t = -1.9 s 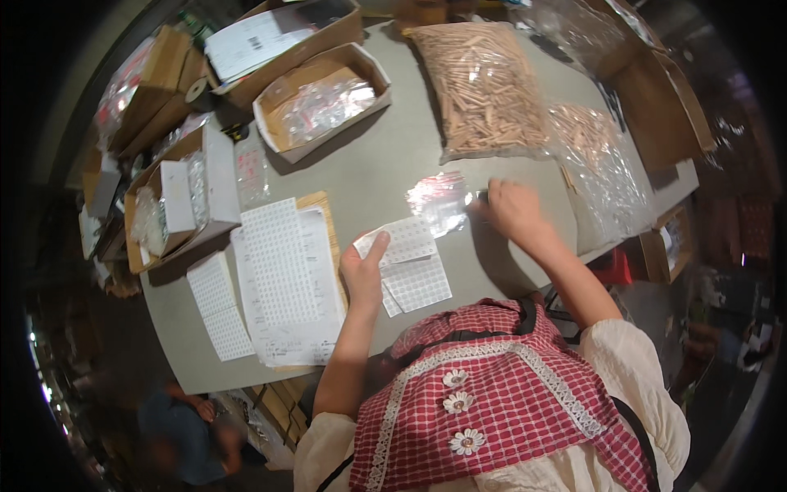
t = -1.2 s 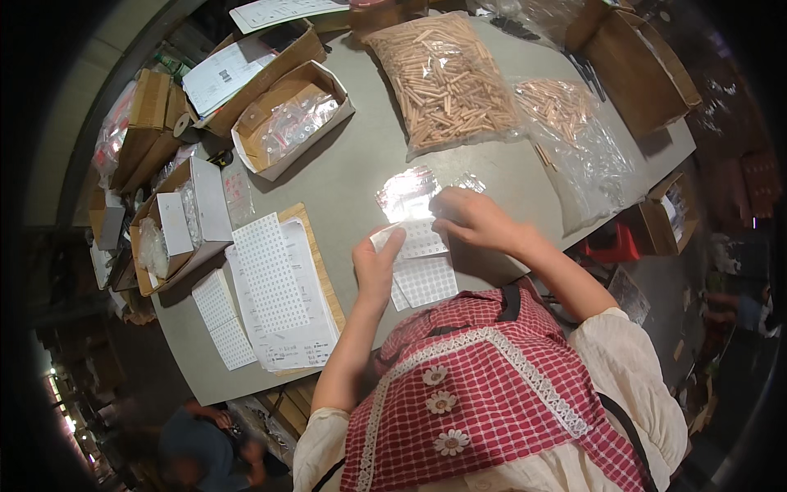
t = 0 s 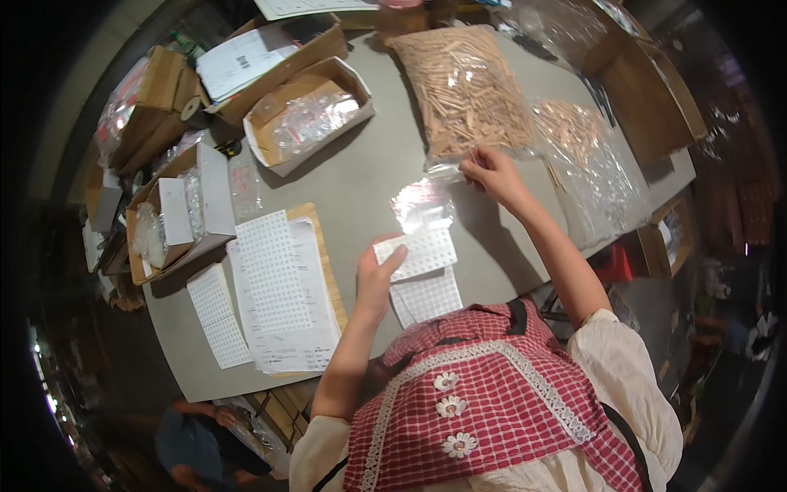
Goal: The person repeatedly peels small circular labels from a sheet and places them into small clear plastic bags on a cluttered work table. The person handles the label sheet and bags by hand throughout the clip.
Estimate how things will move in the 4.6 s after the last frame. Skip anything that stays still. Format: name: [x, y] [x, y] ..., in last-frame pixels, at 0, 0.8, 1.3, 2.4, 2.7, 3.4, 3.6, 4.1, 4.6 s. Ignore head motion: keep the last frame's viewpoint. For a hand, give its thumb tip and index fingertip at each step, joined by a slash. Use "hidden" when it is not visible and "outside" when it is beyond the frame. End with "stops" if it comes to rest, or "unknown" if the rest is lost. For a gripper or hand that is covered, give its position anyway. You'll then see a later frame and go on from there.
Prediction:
small clear zip bag: [434, 174] [434, 174] [434, 174] [434, 174] [434, 174] [445, 176] [448, 177] [454, 178] [400, 137]
left hand: [401, 249]/[399, 238] [401, 256]/[391, 239] [407, 259]/[406, 261] [399, 250]/[397, 251] [396, 247]/[396, 248] [398, 247]/[397, 249] [399, 246]/[399, 248] stops
right hand: [455, 165]/[460, 166] [430, 258]/[425, 233] [453, 251]/[452, 249] [446, 250]/[438, 241] [442, 176]/[442, 168] [434, 194]/[435, 183] [440, 190]/[446, 177] [476, 194]/[473, 178] [414, 144]/[420, 140]

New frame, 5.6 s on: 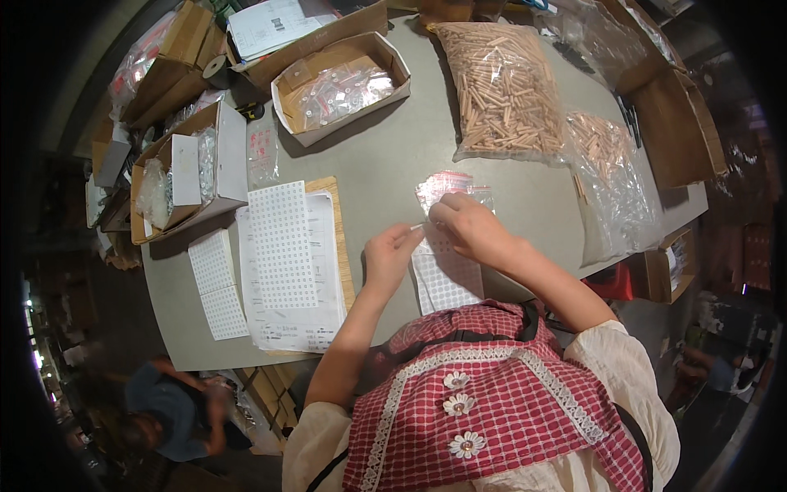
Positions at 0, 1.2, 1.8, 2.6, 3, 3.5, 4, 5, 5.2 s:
small clear zip bag: [480, 198] hidden [490, 194] [494, 203] [482, 204] [415, 78] hidden hidden hidden
right hand: [447, 229]/[438, 219] [473, 206]/[486, 198] [498, 200]/[502, 193] [507, 198]/[516, 172] [489, 222]/[489, 201] [430, 97]/[427, 90] [440, 195]/[433, 181] [473, 250]/[471, 236] [474, 214]/[473, 204]

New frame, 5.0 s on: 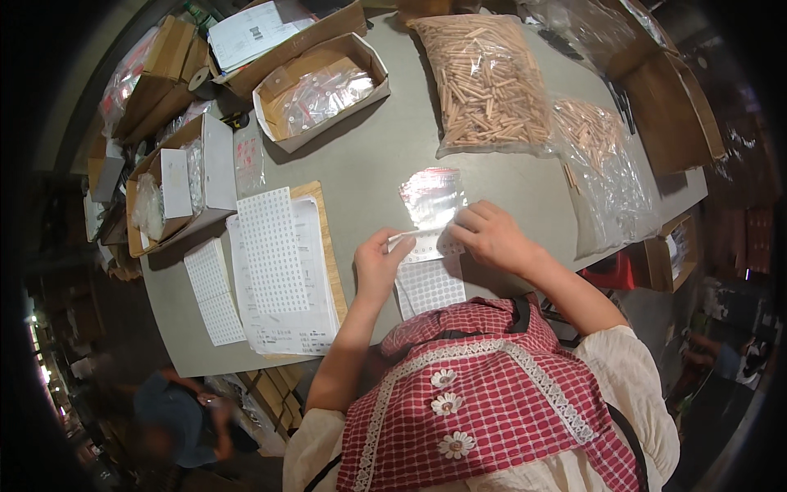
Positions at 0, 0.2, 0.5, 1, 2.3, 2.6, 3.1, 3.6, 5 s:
folded white label sheet: [429, 264] [430, 261] [431, 261] [430, 261] [430, 264] [433, 265] [433, 262] [434, 270] [436, 301]
left hand: [409, 241]/[408, 240] [411, 235]/[411, 235] [413, 235]/[412, 234] [413, 234]/[413, 234] [415, 239]/[414, 236] [419, 239]/[418, 236] [419, 240]/[417, 234] [417, 266]/[415, 255] [416, 276]/[416, 272]
right hand: [462, 246]/[458, 232] [461, 209]/[460, 199] [463, 181]/[471, 177] [460, 180]/[465, 173] [408, 158]/[404, 149] [400, 147]/[398, 140] [371, 121]/[372, 121] [459, 256]/[457, 243] [462, 272]/[463, 275]

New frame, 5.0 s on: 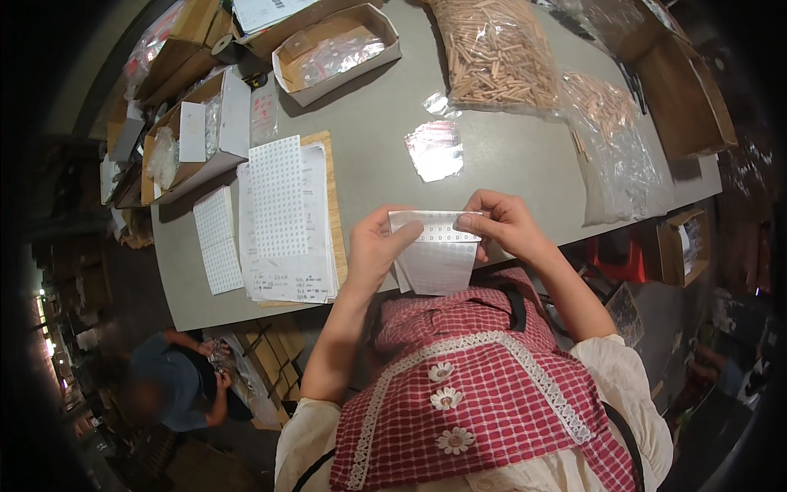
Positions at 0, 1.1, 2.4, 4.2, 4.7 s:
left hand: [415, 219]/[416, 217] [410, 198]/[407, 202] [414, 197]/[410, 199] [410, 194]/[408, 196] [408, 198]/[405, 198]
right hand: [462, 219]/[464, 224] [448, 172]/[445, 163] [456, 188]/[452, 172] [504, 130]/[485, 100] [519, 162]/[496, 137]

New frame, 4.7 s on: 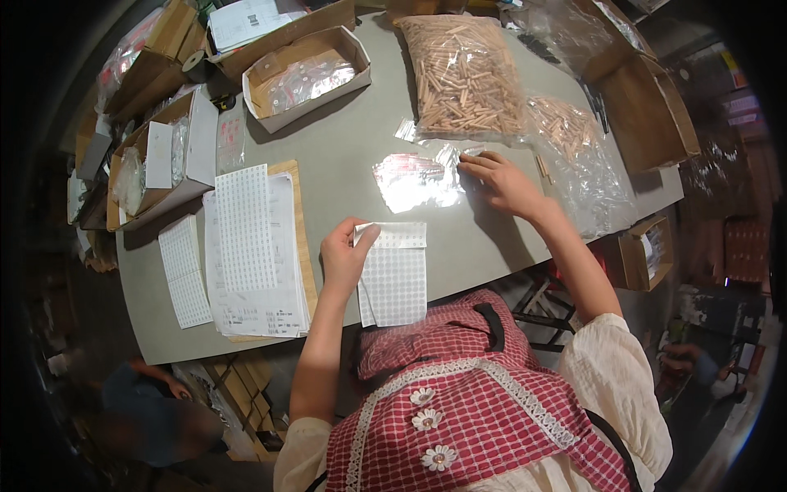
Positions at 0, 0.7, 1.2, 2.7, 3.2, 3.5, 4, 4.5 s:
folded white label sheet: [393, 269] [402, 265] [328, 253] [302, 187] [309, 174] [330, 168] [383, 228] [370, 252]
small clear zip bag: [453, 170] [463, 197] [413, 161] [297, 131] hidden hidden hidden hidden
left hand: [375, 228]/[372, 228] [391, 235]/[392, 222] [322, 208]/[344, 188] [294, 137]/[302, 139] [274, 132]/[277, 123] [301, 159]/[299, 140] [372, 202]/[373, 196] [363, 213]/[366, 214]
right hand: [484, 188]/[462, 164] [479, 205]/[471, 191] [440, 155]/[425, 136] [316, 128]/[314, 122] [310, 118]/[316, 105] [353, 157]/[353, 154] [419, 204]/[419, 190] [426, 197]/[432, 189]

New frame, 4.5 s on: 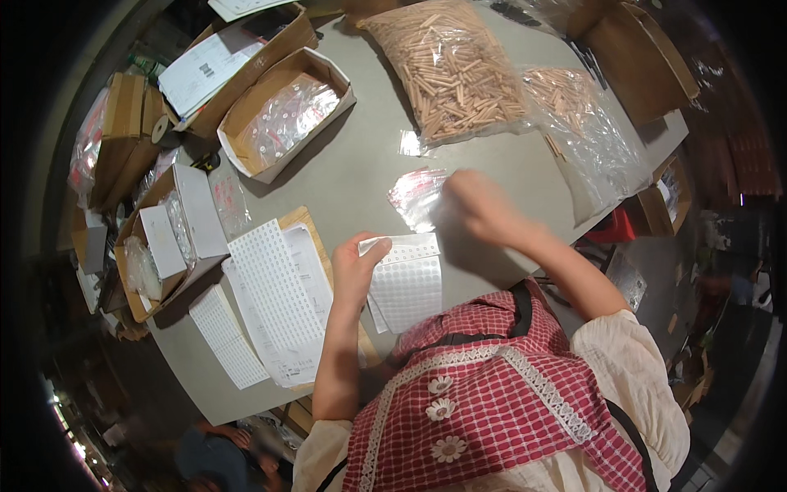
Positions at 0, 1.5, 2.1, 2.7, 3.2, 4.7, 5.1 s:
folded white label sheet: [405, 278] [407, 274] [408, 275] [411, 271] [409, 272] [427, 269] [425, 271]
small clear zip bag: [413, 144] [413, 144] [413, 144] [410, 143] [449, 186] [457, 192] [457, 192]
left hand: [387, 242]/[390, 241] [385, 237]/[387, 236] [392, 241]/[392, 239] [393, 237]/[391, 236] [384, 239]/[385, 234] [411, 254]/[408, 241] [407, 259]/[402, 242]
right hand: [447, 213]/[451, 203] [471, 177]/[468, 168] [454, 170]/[460, 167] [418, 146]/[418, 134] [458, 180]/[454, 172] [447, 240]/[440, 224] [442, 245]/[436, 235]

